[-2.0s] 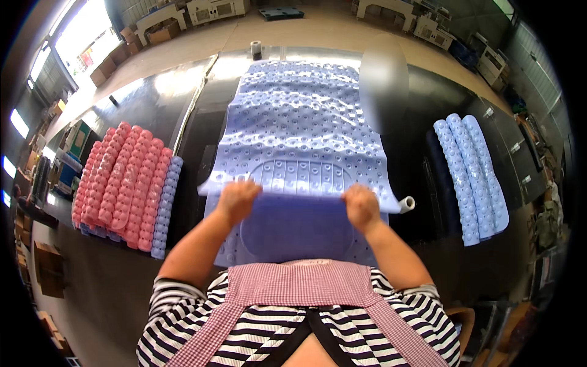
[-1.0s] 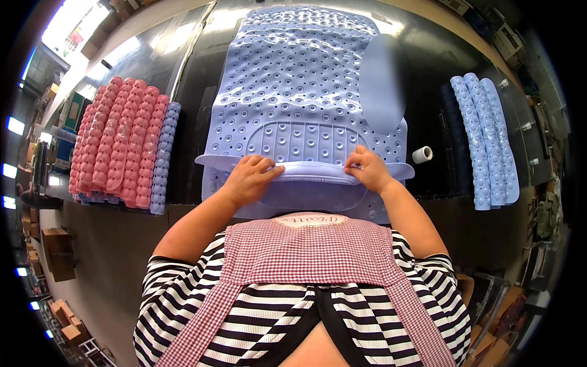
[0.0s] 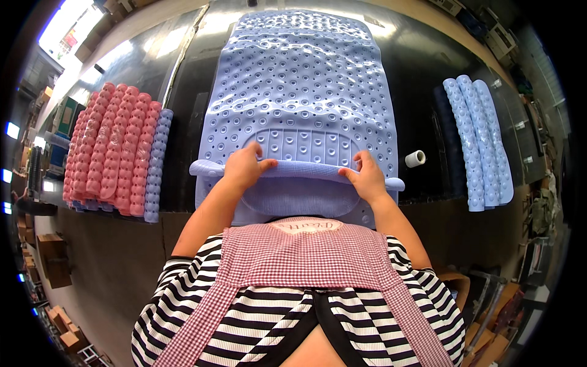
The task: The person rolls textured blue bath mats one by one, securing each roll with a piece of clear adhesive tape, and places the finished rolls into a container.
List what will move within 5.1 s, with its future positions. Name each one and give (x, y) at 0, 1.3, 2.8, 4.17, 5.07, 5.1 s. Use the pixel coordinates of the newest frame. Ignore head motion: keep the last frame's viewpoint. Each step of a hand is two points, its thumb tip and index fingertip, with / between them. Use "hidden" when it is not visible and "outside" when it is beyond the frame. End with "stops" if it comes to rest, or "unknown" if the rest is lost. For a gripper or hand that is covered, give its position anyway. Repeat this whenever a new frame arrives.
blue textured bath mat: (299, 101) (296, 91) (312, 74) (299, 99) (311, 83) (310, 87)
left hand: (274, 164)/(259, 167) (286, 114)/(280, 109) (287, 108)/(294, 81) (313, 132)/(298, 110) (285, 118)/(291, 88) (285, 119)/(291, 90)
right hand: (340, 170)/(355, 172) (339, 126)/(350, 122) (337, 103)/(340, 85) (326, 124)/(340, 116) (328, 108)/(326, 93) (329, 108)/(327, 95)

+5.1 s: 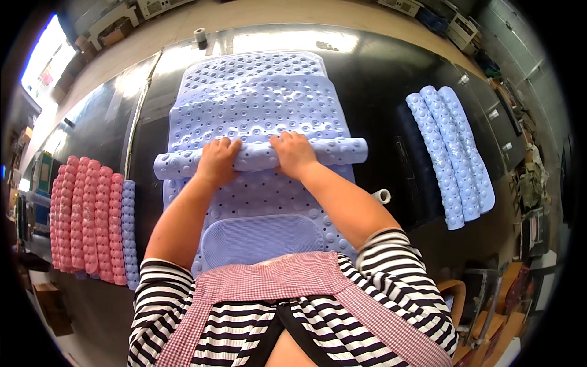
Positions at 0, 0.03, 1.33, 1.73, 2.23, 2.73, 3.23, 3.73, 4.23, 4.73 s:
blue textured bath mat: (260, 138) (259, 143) (245, 188) (242, 180) (232, 187) (228, 194) (223, 190) (219, 190) (218, 191) (216, 196)
left hand: (238, 178)/(240, 147) (238, 180)/(239, 149) (258, 229)/(252, 210) (255, 194)/(250, 196) (262, 208)/(254, 202) (260, 214)/(251, 203) (261, 214)/(252, 202) (261, 215)/(250, 204) stops
right hand: (280, 162)/(276, 146) (281, 162)/(277, 149) (268, 222)/(277, 194) (231, 168)/(224, 161) (210, 181)/(206, 156) (213, 189)/(208, 161) (194, 165)/(186, 149) (188, 182)/(187, 155) (185, 185)/(180, 163) (180, 185)/(174, 163)

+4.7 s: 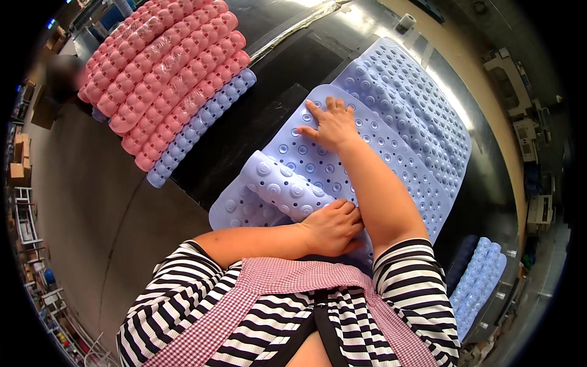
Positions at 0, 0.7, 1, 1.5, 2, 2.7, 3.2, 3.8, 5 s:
blue textured bath mat: (332, 182) (331, 187) (338, 187) (364, 209) (381, 192) (376, 177) (350, 227) (369, 205) (340, 180)
roll of clear tape: (421, 294) (421, 294) (421, 294) (421, 294) (421, 294) (421, 294) (421, 294) (421, 294) (412, 229)
left hand: (356, 244)/(359, 224) (357, 247)/(361, 224) (356, 243)/(360, 224) (367, 211)/(362, 200) (349, 206)/(381, 174) (347, 176)/(383, 164) (310, 228)/(347, 207) (336, 225)/(363, 199) (348, 226)/(377, 200)
right hand: (300, 130)/(310, 103) (289, 160)/(286, 138) (329, 171)/(323, 155) (358, 244)/(392, 225) (394, 185)/(405, 188) (383, 207)/(407, 186) (354, 257)/(383, 235) (397, 228)/(410, 214) (417, 216)/(407, 200)

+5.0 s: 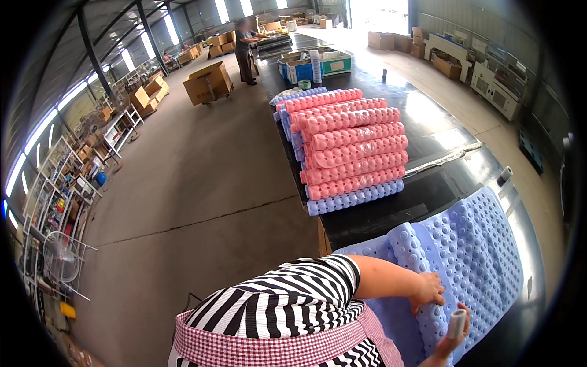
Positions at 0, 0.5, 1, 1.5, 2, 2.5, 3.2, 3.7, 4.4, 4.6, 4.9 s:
blue textured bath mat: (424, 280) (438, 303) (442, 315) (437, 316) (424, 317) (451, 296) (481, 269) (469, 288) (458, 292) (468, 285) (481, 271)
roll of clear tape: (457, 323) (456, 309) (457, 316) (417, 325) (402, 327) (474, 284) (496, 260) (478, 286) (442, 308) (483, 279) (490, 272)
left hand: (411, 315)/(440, 305) (430, 307)/(461, 284) (449, 318)/(460, 315) (458, 298)/(459, 296) (424, 303)/(429, 297) (416, 296)/(444, 285) (466, 267)/(486, 253) (439, 291)/(463, 275) (439, 287)/(444, 287) (435, 294)/(455, 288) (461, 274)/(487, 257)
right hand: (463, 319)/(460, 308) (458, 304)/(453, 299) (451, 306)/(448, 303) (418, 316)/(463, 310) (400, 319)/(446, 315) (472, 281)/(470, 277) (494, 259)/(490, 257) (473, 287)/(473, 280) (437, 305)/(447, 297) (478, 278)/(480, 274) (487, 271)/(491, 265)

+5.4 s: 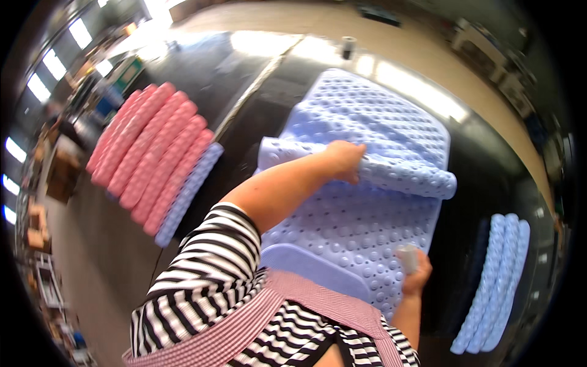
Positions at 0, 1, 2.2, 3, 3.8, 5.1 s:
blue textured bath mat: (360, 168) (506, 276) (514, 286) stops
blue textured bath mat: (353, 206) (353, 206) (344, 211) (435, 170) (335, 201) (354, 203)
roll of clear tape: (407, 259) (435, 296) stops
left hand: (353, 181)/(355, 156) (446, 327)/(480, 296) (222, 239)/(218, 221) (505, 301)/(511, 269) (230, 198)/(215, 183) (229, 233)/(224, 236)
right hand: (413, 255)/(407, 250) (466, 330)/(494, 316) (383, 314)/(404, 302) (314, 271)/(302, 249) (392, 317)/(373, 299) (400, 303)/(406, 293)

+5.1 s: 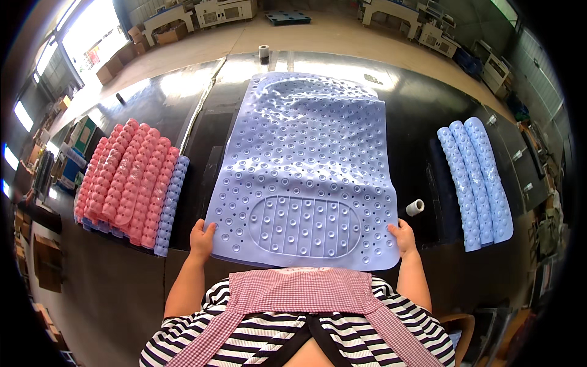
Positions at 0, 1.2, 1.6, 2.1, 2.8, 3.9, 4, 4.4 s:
blue textured bath mat: (307, 165) (303, 171) (296, 174) (298, 186) (294, 184) (298, 173) (296, 173) (301, 169)
left hand: (215, 226)/(212, 230) (203, 211)/(201, 216) (209, 240)/(217, 240) (248, 253)/(244, 252) (267, 271)/(273, 265) (278, 252)/(280, 242) (280, 249)/(280, 240) (283, 228)/(272, 223)
right hand: (388, 229)/(389, 221) (392, 211)/(394, 204) (388, 241)/(391, 228) (401, 229)/(395, 219) (362, 262)/(360, 247) (335, 255)/(333, 243) (335, 254)/(334, 241) (335, 231)/(342, 229)

